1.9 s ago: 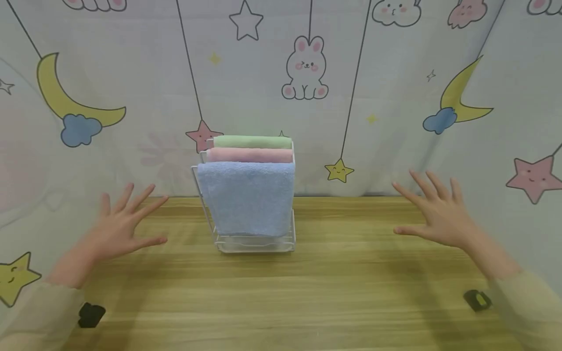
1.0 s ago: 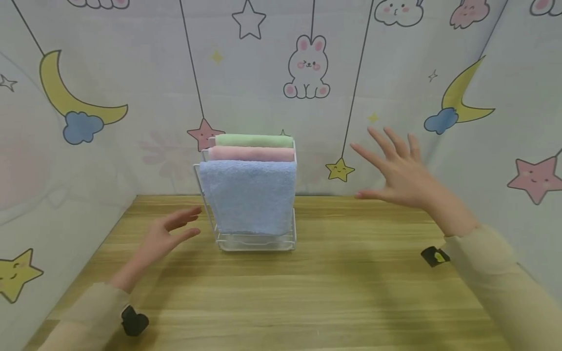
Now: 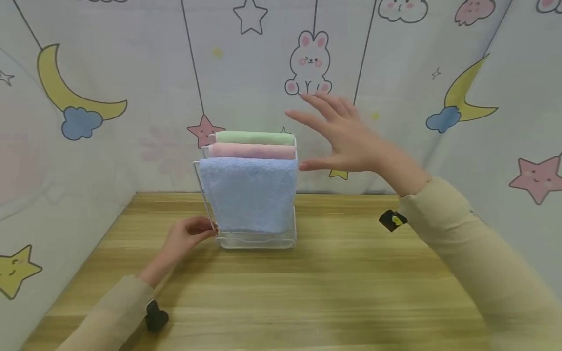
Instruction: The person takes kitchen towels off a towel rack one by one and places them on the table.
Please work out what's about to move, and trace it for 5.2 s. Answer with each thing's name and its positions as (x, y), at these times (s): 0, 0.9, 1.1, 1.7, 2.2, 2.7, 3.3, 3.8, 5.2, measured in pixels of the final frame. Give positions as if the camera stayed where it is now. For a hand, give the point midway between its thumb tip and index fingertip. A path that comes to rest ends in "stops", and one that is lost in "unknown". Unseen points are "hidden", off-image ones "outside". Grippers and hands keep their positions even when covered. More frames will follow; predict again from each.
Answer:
blue towel: (250, 194) (250, 194) (250, 194) (250, 194) (250, 194) (250, 194) (250, 193) (249, 192) (253, 139)
right hand: (290, 142) (242, 150) (235, 152) (231, 170) (236, 168) (236, 165) (237, 163) (236, 162) (252, 98)

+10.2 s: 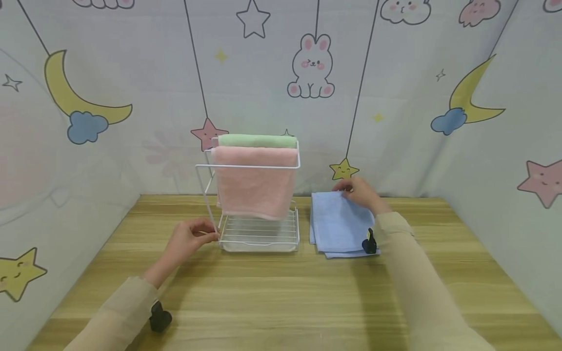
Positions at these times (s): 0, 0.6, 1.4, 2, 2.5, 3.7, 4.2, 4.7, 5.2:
blue towel: (342, 224) (340, 224) (336, 223) (330, 232) stops
right hand: (333, 192) (332, 196) (331, 198) (329, 200) (328, 202) (323, 140) (299, 125) (261, 135) (241, 146)

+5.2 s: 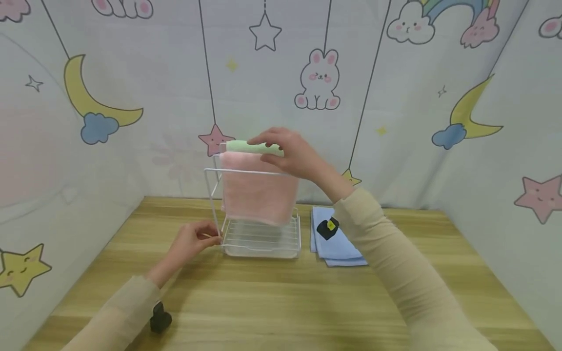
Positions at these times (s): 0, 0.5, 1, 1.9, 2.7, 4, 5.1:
pink towel: (259, 187) (259, 187) (260, 188) (260, 187) (259, 185) (318, 99) (420, 196)
right hand: (251, 152) (249, 159) (252, 161) (255, 158) (250, 153) (326, 45) (421, 160)

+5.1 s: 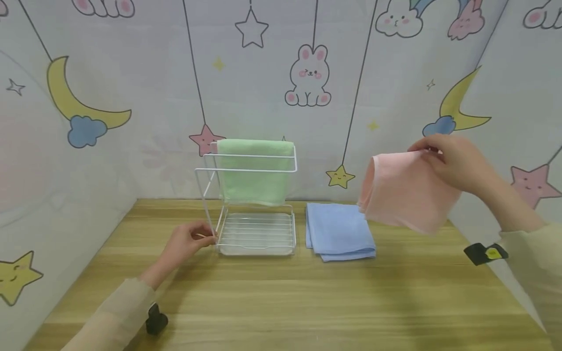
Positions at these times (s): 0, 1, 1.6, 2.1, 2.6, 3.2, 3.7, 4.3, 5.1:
pink towel: (409, 190) (436, 243) (423, 256) (415, 243) (403, 235) (400, 236) (414, 239) stops
right hand: (409, 154) (431, 211) (412, 217) (400, 205) (386, 203) (387, 206) (389, 205) (373, 172) (329, 119)

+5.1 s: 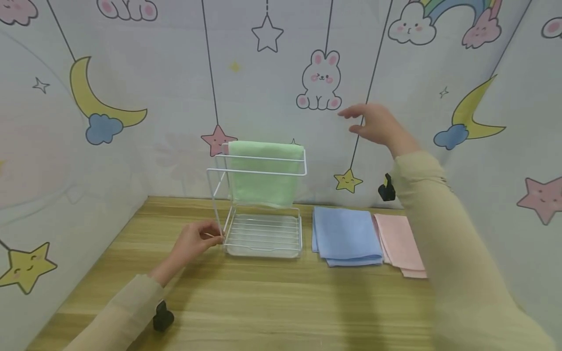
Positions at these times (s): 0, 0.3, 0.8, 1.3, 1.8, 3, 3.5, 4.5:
green towel: (265, 174) (265, 174) (265, 174) (265, 174) (265, 174) (264, 172) (264, 170) (291, 95)
right hand: (340, 123) (315, 115) (274, 123) (256, 144) (258, 149) (259, 143) (258, 138) (299, 46)

